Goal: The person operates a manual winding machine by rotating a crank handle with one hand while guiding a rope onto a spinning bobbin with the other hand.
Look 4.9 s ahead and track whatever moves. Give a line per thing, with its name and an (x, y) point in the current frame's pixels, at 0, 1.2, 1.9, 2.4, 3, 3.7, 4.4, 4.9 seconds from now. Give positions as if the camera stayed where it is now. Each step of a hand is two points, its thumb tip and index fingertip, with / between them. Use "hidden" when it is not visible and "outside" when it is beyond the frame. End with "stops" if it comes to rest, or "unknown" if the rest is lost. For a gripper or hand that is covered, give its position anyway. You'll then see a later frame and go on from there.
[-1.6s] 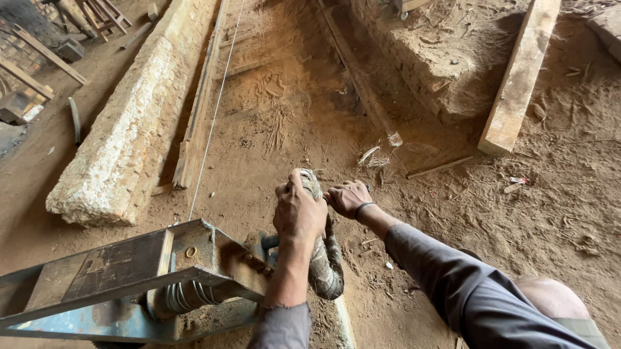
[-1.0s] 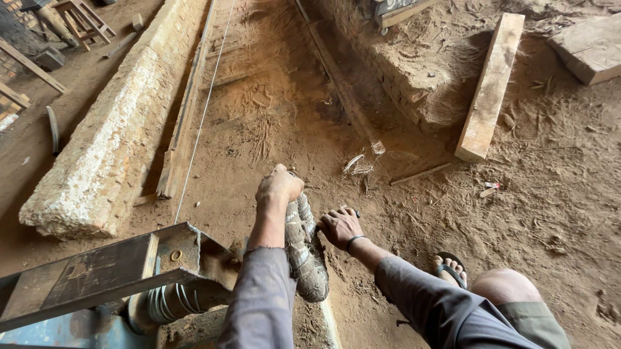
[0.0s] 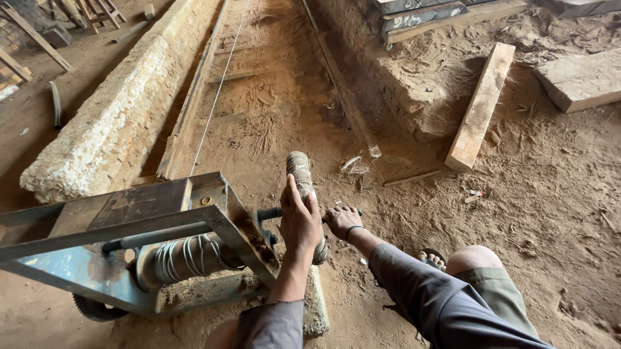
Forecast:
rope-wrapped handwheel with crank handle: (307, 207) (306, 205) (301, 199) (305, 209) (310, 211) (307, 216) (310, 219) (313, 218)
left hand: (309, 194)/(286, 175) (315, 201)/(289, 181) (323, 199)/(293, 177) (311, 203)/(288, 173) (314, 194)/(290, 166) (306, 188)/(288, 158) (305, 178)/(292, 161) (308, 171)/(295, 159)
right hand: (325, 218)/(329, 218) (329, 231)/(335, 235) (328, 235)/(333, 243) (329, 244)/(339, 252) (332, 246)/(341, 254) (331, 247)/(342, 259) (330, 255)/(345, 258) (338, 254)/(347, 255)

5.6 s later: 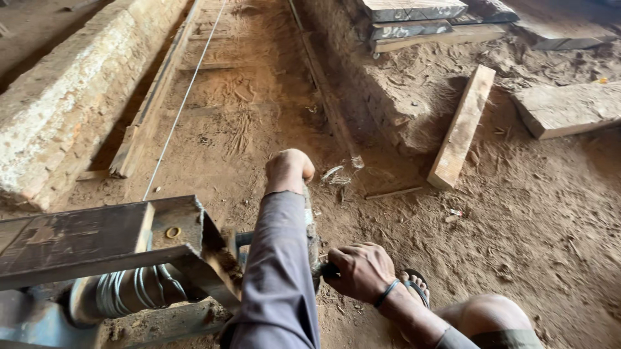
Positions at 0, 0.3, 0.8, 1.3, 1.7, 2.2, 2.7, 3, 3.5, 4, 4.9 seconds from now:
rope-wrapped handwheel with crank handle: (309, 233) (315, 228) (314, 227) (300, 226) (296, 229) (291, 227) (291, 228) (290, 229) (289, 229) (287, 228) (297, 226)
left hand: (299, 174)/(290, 166) (303, 172)/(294, 167) (301, 164)/(293, 164) (299, 160)/(292, 165) (274, 235)/(278, 232) (282, 257)/(286, 248) (280, 242)/(307, 248) (273, 240)/(304, 247) (269, 241)/(300, 242) (284, 245)/(294, 247) (320, 277)/(279, 241)
right hand: (327, 269)/(339, 267) (329, 259)/(343, 256) (324, 248)/(343, 240) (316, 235)/(338, 237) (309, 231)/(334, 235) (306, 217)/(332, 222) (305, 208)/(328, 206) (303, 200)/(322, 199) (294, 189)/(315, 182) (292, 185)/(311, 177) (296, 179)/(314, 172)

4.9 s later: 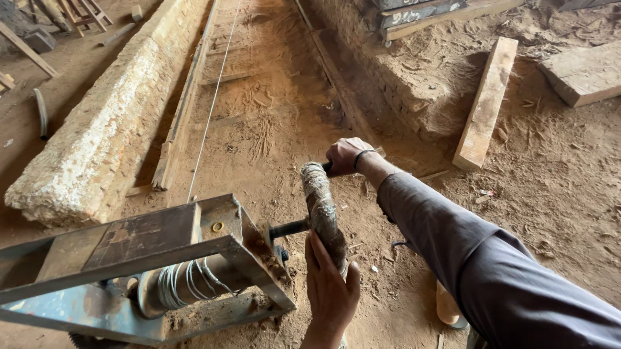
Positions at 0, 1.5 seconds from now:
rope-wrapped handwheel with crank handle: (325, 219) (319, 231)
left hand: (352, 265)/(310, 233) (324, 222)/(308, 189)
right hand: (320, 174)/(337, 166) (320, 197)/(334, 187)

